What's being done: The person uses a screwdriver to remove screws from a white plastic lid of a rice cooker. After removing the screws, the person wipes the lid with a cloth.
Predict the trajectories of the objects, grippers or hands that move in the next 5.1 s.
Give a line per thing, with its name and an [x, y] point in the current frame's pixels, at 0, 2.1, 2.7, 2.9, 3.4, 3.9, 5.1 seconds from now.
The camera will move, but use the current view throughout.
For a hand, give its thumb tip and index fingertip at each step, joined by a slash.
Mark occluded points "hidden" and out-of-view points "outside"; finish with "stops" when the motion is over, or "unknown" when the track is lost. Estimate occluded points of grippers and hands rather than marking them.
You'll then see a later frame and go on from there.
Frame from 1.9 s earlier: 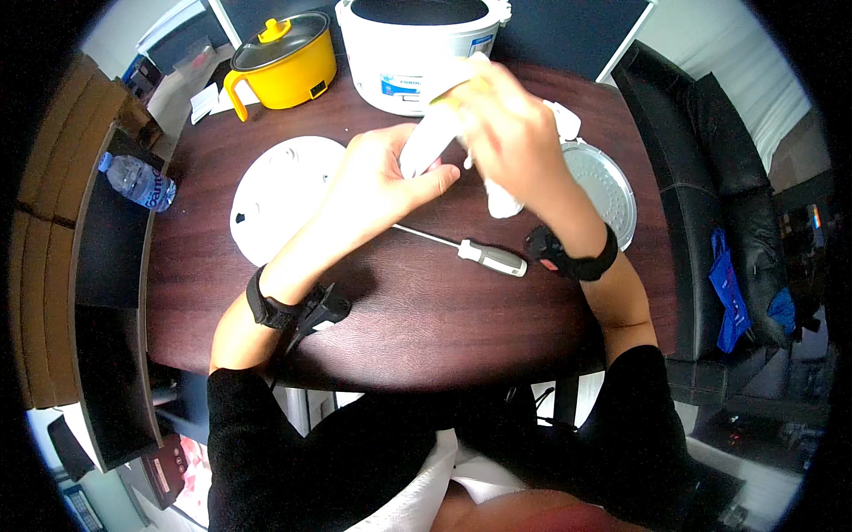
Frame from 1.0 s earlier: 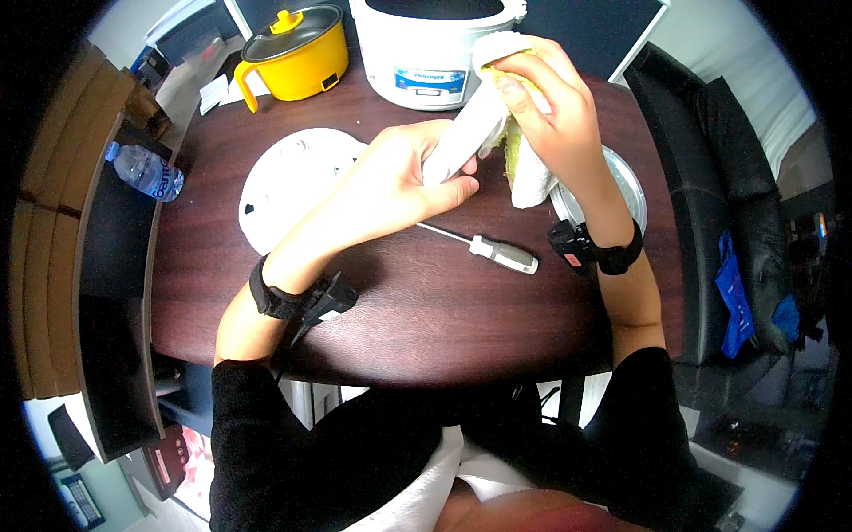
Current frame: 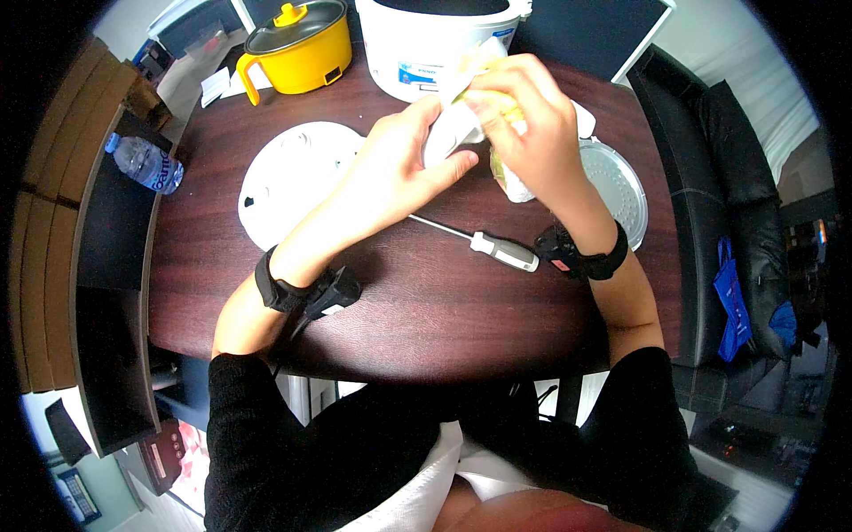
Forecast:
white curved plastic lid handle: [450, 120] [450, 128] [499, 136] [507, 147] [503, 86] [481, 102] [464, 64]
yellow-green and white cloth: [495, 122] [499, 119] [553, 134] [553, 149] [472, 127] [559, 120] [479, 134]
left hand: [468, 158]/[460, 114] [462, 162]/[463, 127] [476, 189]/[480, 152] [475, 201]/[484, 164] [466, 173]/[465, 132] [468, 162]/[468, 131] [409, 88]/[452, 123]
right hand: [472, 103]/[476, 88] [473, 119]/[478, 94] [540, 59]/[535, 50] [545, 55]/[533, 51] [446, 166]/[448, 134] [570, 44]/[566, 40] [458, 121]/[451, 101]

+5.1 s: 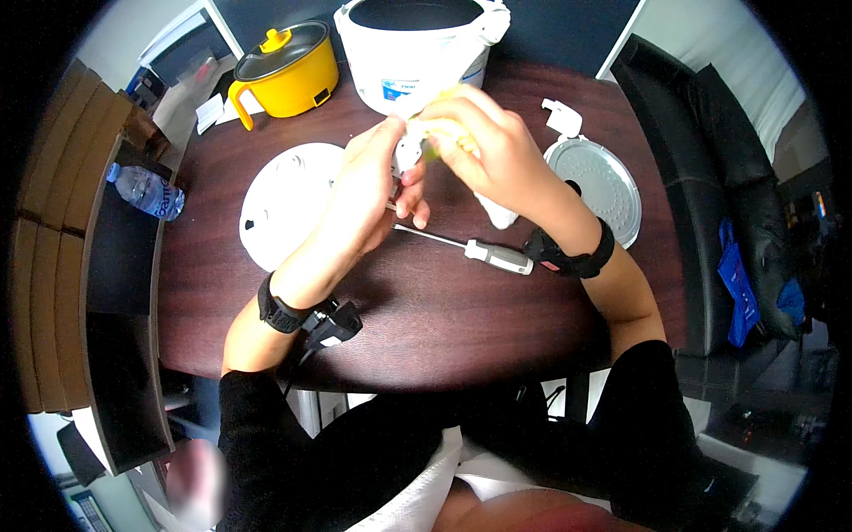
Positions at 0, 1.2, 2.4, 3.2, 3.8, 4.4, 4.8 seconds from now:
white curved plastic lid handle: [439, 77] [461, 82] [444, 109] [367, 70] [388, 108] [405, 148] [407, 146]
yellow-green and white cloth: [459, 144] [468, 170] [476, 110] [480, 175] [493, 160] [498, 148] [449, 124]
left hand: [388, 106]/[434, 135] [390, 103]/[425, 158] [418, 122]/[442, 157] [373, 87]/[400, 92] [350, 84]/[309, 67] [416, 164]/[383, 158] [406, 158]/[374, 155]
right hand: [438, 134]/[429, 114] [428, 148]/[418, 133] [461, 104]/[458, 88] [473, 93]/[452, 89] [503, 71]/[484, 69] [494, 76]/[491, 69] [438, 136]/[430, 120]

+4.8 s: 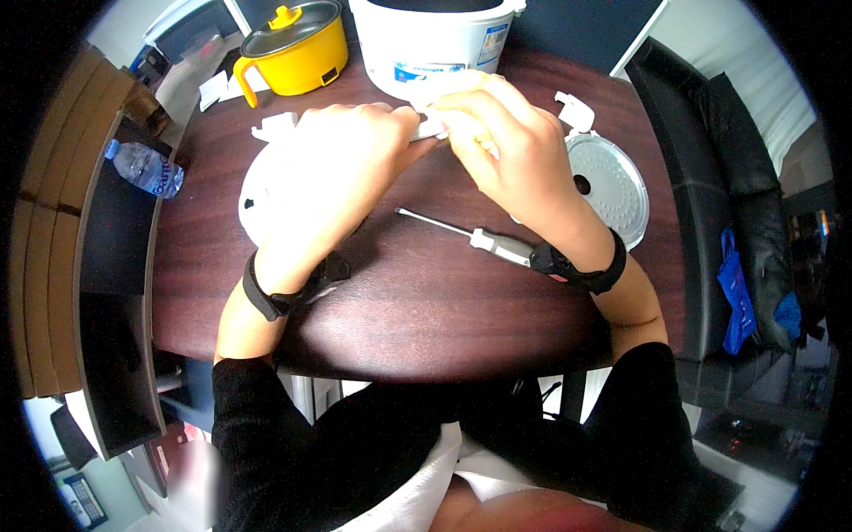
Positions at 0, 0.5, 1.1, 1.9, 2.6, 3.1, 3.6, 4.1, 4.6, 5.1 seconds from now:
white curved plastic lid handle: [419, 129] [417, 108] [439, 139] [448, 119] [446, 110] [445, 116] [455, 129] [447, 119] [454, 130] [460, 135]
yellow-green and white cloth: [466, 109] [498, 152] [499, 182] [515, 176] [539, 121] [534, 103] [505, 143] [521, 188] [532, 152] [517, 169]
left hand: [418, 141]/[385, 136] [444, 126]/[403, 127] [468, 154]/[435, 141] [471, 129]/[464, 140] [461, 125]/[445, 155] [468, 126]/[456, 155] [473, 131]/[444, 177] [464, 132]/[459, 140] [470, 148]/[450, 158] [479, 153]/[471, 155]
right hand: [454, 121]/[447, 104] [521, 68]/[496, 65] [517, 87]/[468, 100] [546, 91]/[504, 93] [553, 63]/[532, 49] [552, 58]/[541, 43] [509, 74]/[492, 69] [531, 81]/[492, 89] [548, 70]/[500, 58] [529, 78]/[481, 89]

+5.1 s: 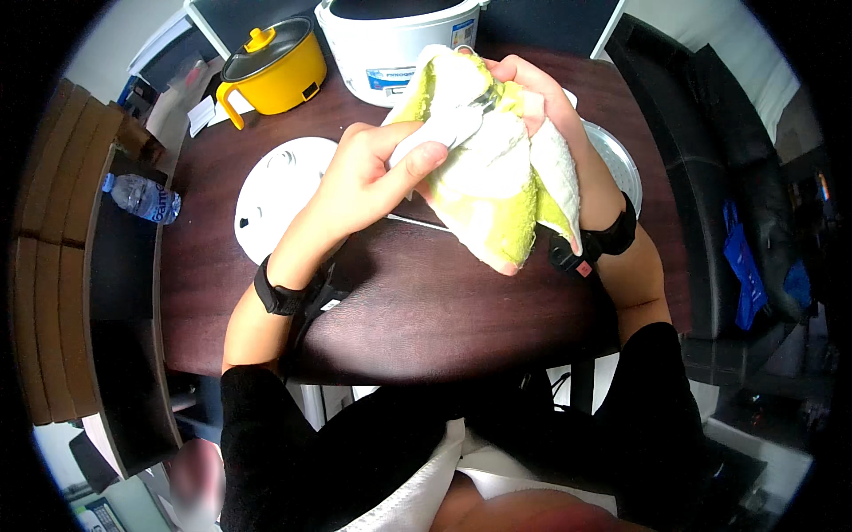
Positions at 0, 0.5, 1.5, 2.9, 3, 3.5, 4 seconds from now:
white curved plastic lid handle: [429, 136] [427, 142] [434, 123] [376, 172] [386, 174] [343, 143] [387, 153]
yellow-green and white cloth: [490, 162] [497, 152] [500, 121] [477, 161] [479, 166] [468, 167] [671, 134]
left hand: [447, 151]/[444, 154] [445, 157]/[439, 160] [437, 138]/[445, 164] [354, 84]/[393, 149] [384, 95]/[400, 157] [340, 71]/[353, 127] [416, 137]/[401, 164]
right hand: [491, 71]/[445, 88] [512, 57]/[476, 69] [494, 50]/[480, 46] [471, 75]/[445, 64] [471, 72]/[436, 63] [470, 86]/[448, 83] [714, 95]/[697, 85]

